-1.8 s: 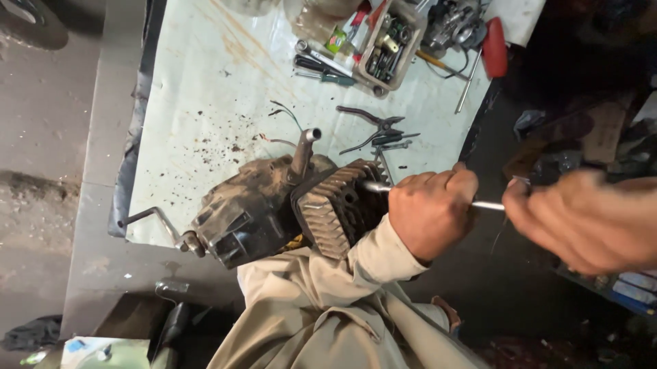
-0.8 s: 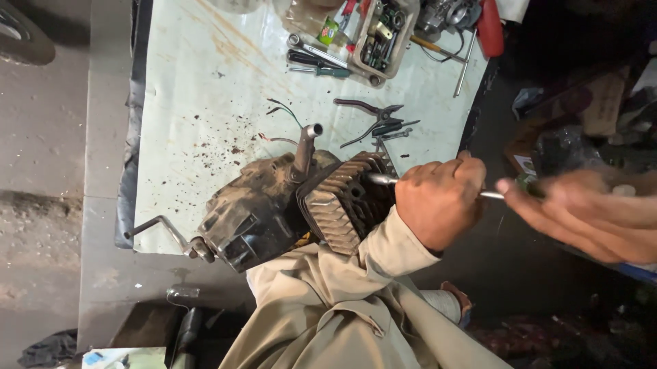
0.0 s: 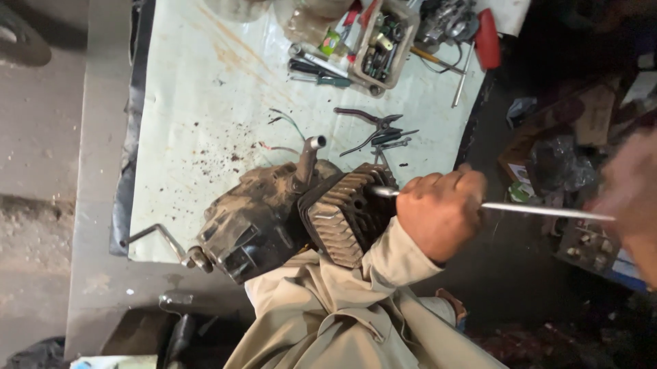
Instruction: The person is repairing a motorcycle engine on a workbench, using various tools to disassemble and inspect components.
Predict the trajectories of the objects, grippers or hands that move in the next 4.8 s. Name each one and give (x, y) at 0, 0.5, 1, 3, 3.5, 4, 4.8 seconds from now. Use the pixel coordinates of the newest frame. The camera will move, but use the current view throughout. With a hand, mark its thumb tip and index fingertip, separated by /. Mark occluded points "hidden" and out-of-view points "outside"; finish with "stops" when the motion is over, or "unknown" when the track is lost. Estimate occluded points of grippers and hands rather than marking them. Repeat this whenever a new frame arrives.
T-handle socket wrench: (503, 206) (498, 208) (495, 204) (493, 195) (493, 205) stops
left hand: (468, 194)/(464, 187) (481, 210)/(474, 184) (476, 194)/(468, 187) (466, 189)/(457, 189) (467, 190)/(460, 188) (465, 197)/(457, 188) (467, 191)/(466, 168)

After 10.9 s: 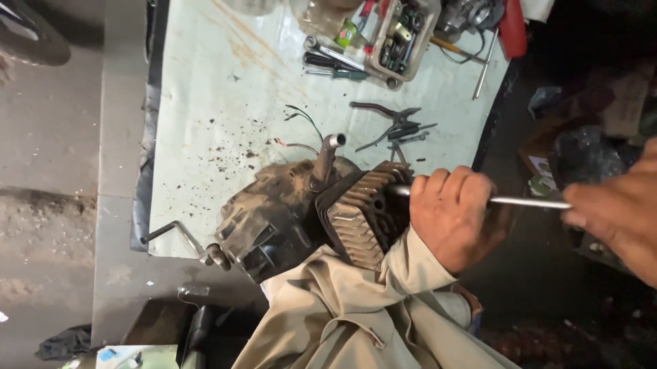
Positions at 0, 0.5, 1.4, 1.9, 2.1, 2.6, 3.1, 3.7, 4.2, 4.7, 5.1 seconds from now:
T-handle socket wrench: (510, 201) (542, 203) (527, 215) (518, 210) (519, 206) (532, 241) (437, 258) (403, 216) (421, 253) stops
white-tipped spark plug: hidden hidden hidden hidden hidden hidden hidden hidden hidden (391, 175) (445, 224)
left hand: (508, 194)/(484, 189) (502, 201)/(488, 189) (507, 186)/(482, 197) (512, 184)/(485, 198) (508, 182)/(484, 197) (520, 208)/(495, 211) (425, 268)/(436, 250) (368, 249)/(362, 234) (367, 253)/(360, 240) (363, 267)/(360, 241) (386, 287)/(370, 280)

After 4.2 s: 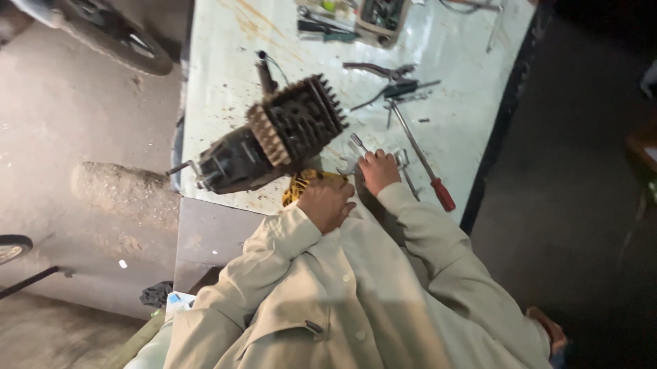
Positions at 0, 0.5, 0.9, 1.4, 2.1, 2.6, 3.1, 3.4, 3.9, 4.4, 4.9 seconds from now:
white-tipped spark plug: hidden (388, 144) (346, 123) (316, 124) (317, 121) (321, 123) (320, 122) stops
left hand: (353, 209)/(346, 196) (337, 211)/(337, 190) (326, 203)/(299, 184) (319, 192)/(269, 134) stops
right hand: (365, 172)/(362, 164) (392, 143)/(397, 141) (364, 116)/(361, 101) (323, 123)/(317, 111) (328, 127)/(313, 116) (314, 134)/(341, 116) (336, 128)/(320, 114) (317, 128)/(336, 117) (322, 127)/(311, 114) (318, 129)/(333, 120) (323, 131)/(315, 116)

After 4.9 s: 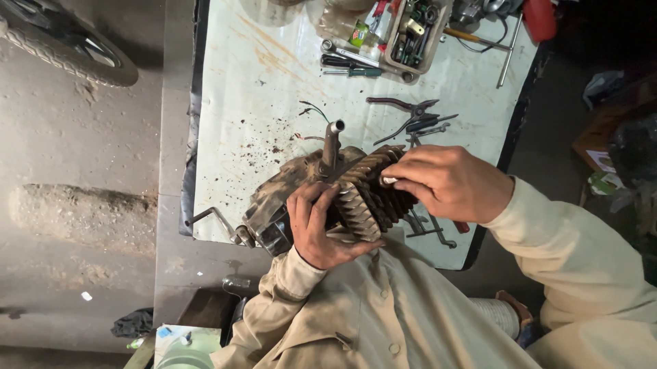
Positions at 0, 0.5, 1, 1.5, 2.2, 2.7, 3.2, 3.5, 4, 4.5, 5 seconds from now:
right hand: (397, 189)/(389, 173) (385, 184)/(408, 175) (398, 184)/(386, 164) (394, 189)/(400, 177) (399, 190)/(389, 175) (379, 180)/(413, 177) (398, 192)/(388, 178) (386, 187)/(404, 178) (396, 190)/(383, 172) (399, 191)/(395, 181) (382, 188)/(401, 178)

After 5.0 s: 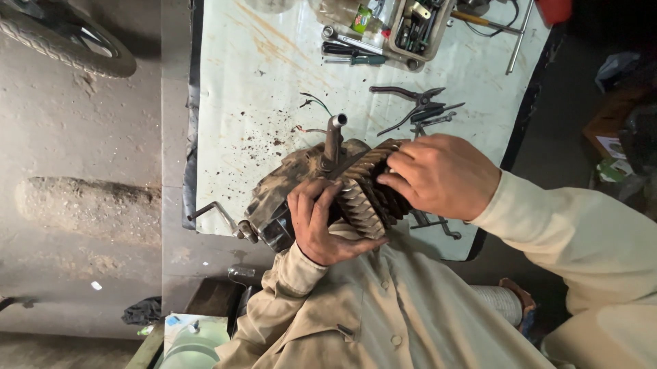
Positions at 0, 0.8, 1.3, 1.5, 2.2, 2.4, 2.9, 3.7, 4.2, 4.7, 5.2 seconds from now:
white-tipped spark plug: hidden hidden (404, 182) (398, 178) (399, 180) (401, 180) (404, 181) (408, 182) (397, 187) (387, 182) hidden
left hand: (384, 236)/(336, 183) (384, 239)/(336, 188) (386, 242)/(338, 188) (388, 244)/(339, 188) (394, 243)/(346, 189) (395, 244)/(347, 188) (396, 245)/(349, 191) (397, 245)/(350, 193) (385, 244)/(345, 197) (376, 242)/(336, 196) (375, 236)/(339, 189)
right hand: (386, 185)/(406, 174) (484, 315)/(474, 295) (419, 185)/(415, 171) (412, 181)/(402, 169) (409, 189)/(410, 175) (397, 187)/(416, 173) (412, 187)/(405, 174) (416, 189)/(411, 175) (400, 197)/(394, 178) (385, 192)/(383, 170) (375, 173)/(388, 161)

